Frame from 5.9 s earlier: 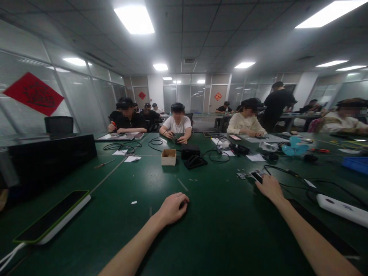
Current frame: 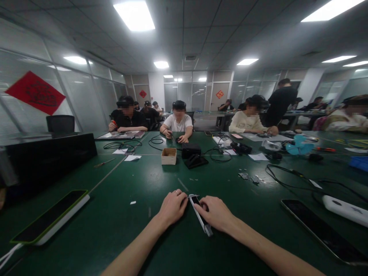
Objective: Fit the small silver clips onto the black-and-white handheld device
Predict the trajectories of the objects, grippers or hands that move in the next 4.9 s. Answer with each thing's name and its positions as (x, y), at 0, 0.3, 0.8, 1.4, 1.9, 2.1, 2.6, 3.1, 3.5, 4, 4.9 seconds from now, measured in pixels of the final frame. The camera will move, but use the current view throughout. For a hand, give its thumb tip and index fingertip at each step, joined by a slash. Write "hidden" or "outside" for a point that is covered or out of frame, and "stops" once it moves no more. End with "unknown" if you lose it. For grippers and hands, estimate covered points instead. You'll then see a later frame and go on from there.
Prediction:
black-and-white handheld device: (200, 214) (197, 212) (195, 218) (195, 221) stops
right hand: (196, 203)/(200, 208) (199, 197)/(196, 194) (199, 199)/(197, 200) (200, 202)/(199, 203) (201, 202)/(199, 204) (201, 202)/(199, 204) (201, 201)/(200, 204) (201, 204)/(198, 199) (201, 203)/(200, 201) (252, 173)/(263, 173) (268, 178)/(267, 171)

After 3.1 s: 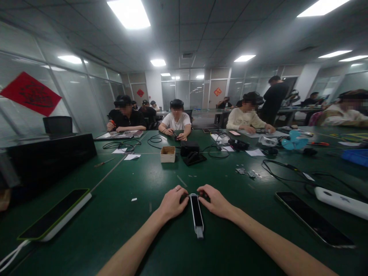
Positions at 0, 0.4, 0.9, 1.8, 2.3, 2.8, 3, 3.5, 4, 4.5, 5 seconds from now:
bunch of small silver clips: (246, 172) (246, 172) (246, 172) (248, 173) (243, 172) (236, 169) (234, 172) (221, 201) (221, 197) stops
right hand: (200, 198)/(197, 194) (200, 197)/(199, 196) (249, 168)/(259, 168) (264, 173)/(264, 166) (247, 166)/(257, 165) (232, 169)/(236, 164) (230, 174)/(230, 168) (215, 200)/(213, 185) (225, 172)/(223, 166) (225, 184)/(222, 185) (227, 194)/(221, 186)

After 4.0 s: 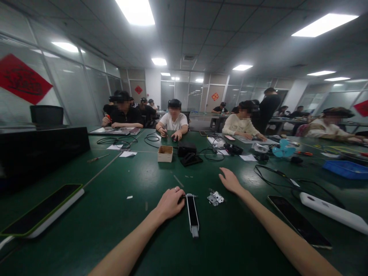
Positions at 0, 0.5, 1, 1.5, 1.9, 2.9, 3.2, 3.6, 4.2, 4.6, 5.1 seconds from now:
bunch of small silver clips: (216, 199) (216, 199) (216, 199) (216, 199) (219, 198) (214, 201) (228, 188) (226, 189) hidden hidden hidden
right hand: (221, 175)/(219, 169) (220, 186)/(218, 187) (223, 196)/(217, 188) (223, 198)/(221, 191) (224, 197)/(224, 196) (212, 193)/(217, 197) (227, 180)/(230, 185) (224, 183)/(228, 186) (216, 192)/(215, 192) (216, 193)/(218, 195) (213, 193)/(217, 194)

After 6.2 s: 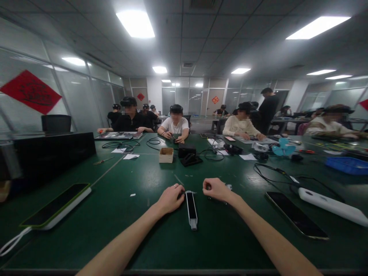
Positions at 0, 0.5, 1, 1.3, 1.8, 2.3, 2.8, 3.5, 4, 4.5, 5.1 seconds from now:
right hand: (205, 190)/(204, 190) (197, 194)/(194, 193) (197, 194)/(194, 191) (195, 195)/(192, 192) (213, 189)/(211, 189) (211, 199)/(209, 198) (210, 201)/(211, 201) (198, 191)/(195, 190) (198, 194)/(195, 191) (197, 194)/(195, 192) (198, 192)/(196, 188)

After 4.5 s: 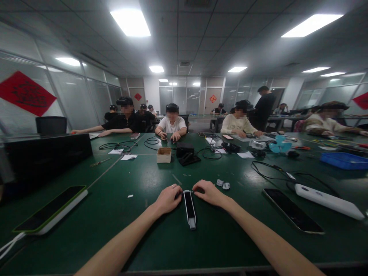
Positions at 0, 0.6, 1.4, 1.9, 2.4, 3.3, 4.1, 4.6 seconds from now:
right hand: (195, 193)/(193, 192) (197, 191)/(194, 187) (225, 195)/(225, 194) (210, 192)/(211, 192) (195, 194)/(196, 194) (194, 195)/(194, 192) stops

